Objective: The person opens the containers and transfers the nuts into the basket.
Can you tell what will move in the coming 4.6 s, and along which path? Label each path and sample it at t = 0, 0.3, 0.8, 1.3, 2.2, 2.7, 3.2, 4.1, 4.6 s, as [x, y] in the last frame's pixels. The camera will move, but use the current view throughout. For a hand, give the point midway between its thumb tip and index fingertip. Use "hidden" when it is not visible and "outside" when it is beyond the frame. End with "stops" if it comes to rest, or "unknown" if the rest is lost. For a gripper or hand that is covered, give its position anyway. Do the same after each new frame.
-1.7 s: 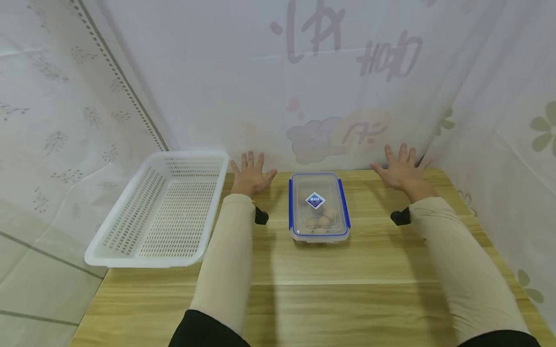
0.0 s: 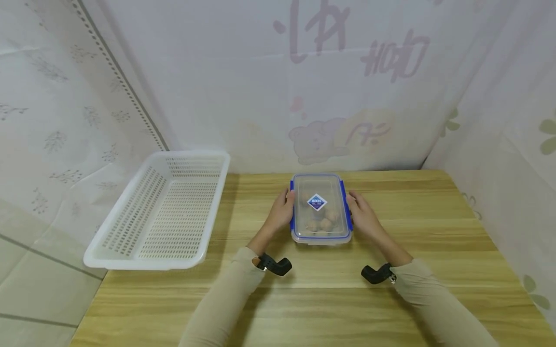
left hand: [284, 188] [287, 188] [287, 189] [287, 189] [287, 190] [290, 192] [286, 191] [286, 203] [281, 200]
right hand: [344, 193] [339, 195] [340, 196] [340, 197] [344, 196] [339, 193] [332, 196] stops

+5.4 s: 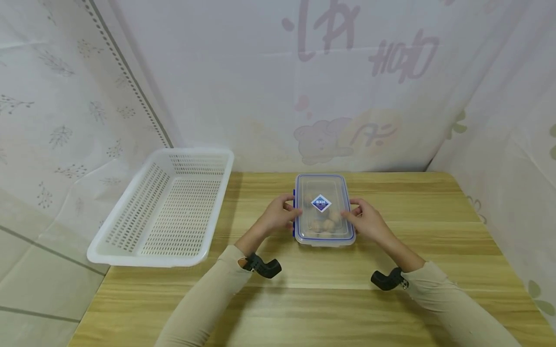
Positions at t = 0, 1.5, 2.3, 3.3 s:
clear plastic lid with blue seal: [323, 206] [325, 201] [328, 183] [332, 177]
left hand: [292, 204] [294, 198] [291, 175] [297, 166]
right hand: [340, 207] [343, 200] [352, 177] [356, 170]

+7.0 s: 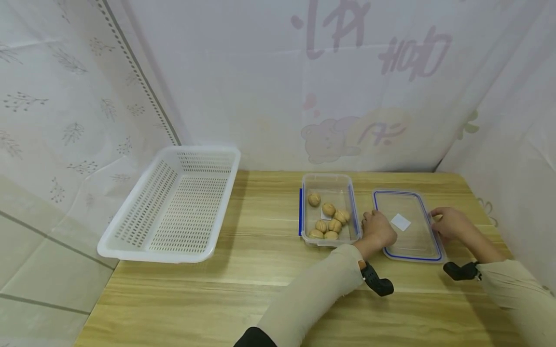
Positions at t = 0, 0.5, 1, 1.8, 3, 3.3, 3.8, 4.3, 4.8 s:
left hand: [378, 226] [390, 225] [388, 207] [342, 177] [332, 192] [329, 197] [324, 204] [327, 207] [329, 207]

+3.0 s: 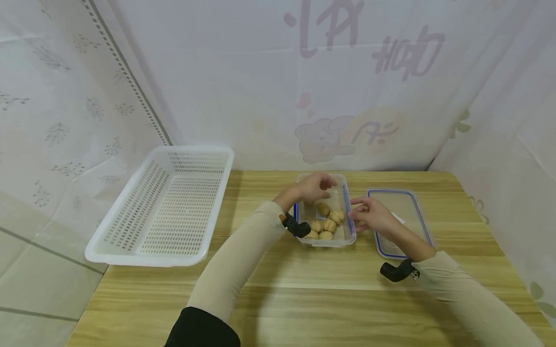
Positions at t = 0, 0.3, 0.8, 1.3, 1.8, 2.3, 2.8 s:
walnut: [323, 209] [323, 209] [323, 209] [326, 208] [327, 207] [330, 199] hidden
left hand: [327, 191] [324, 196] [319, 203] [322, 206] [324, 205] [326, 197] unknown

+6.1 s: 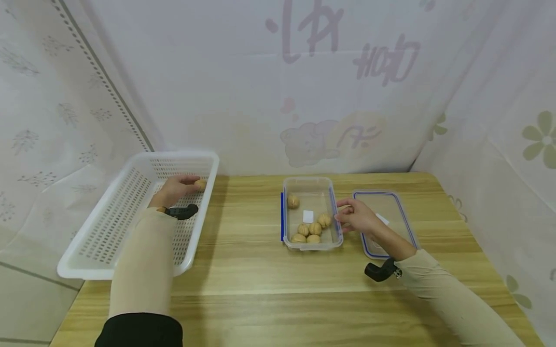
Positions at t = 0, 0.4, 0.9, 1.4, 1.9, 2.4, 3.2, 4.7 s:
left hand: [190, 183] [192, 184] [192, 183] [186, 177] [179, 166] [187, 155] [222, 153] [295, 186]

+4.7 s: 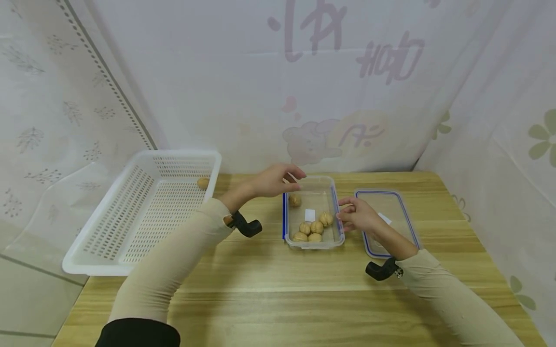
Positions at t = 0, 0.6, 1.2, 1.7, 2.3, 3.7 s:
walnut: [326, 221] [326, 221] [326, 221] [327, 218] [327, 218] [325, 190]
left hand: [297, 183] [314, 199] [321, 209] [325, 216] [324, 220] [323, 190]

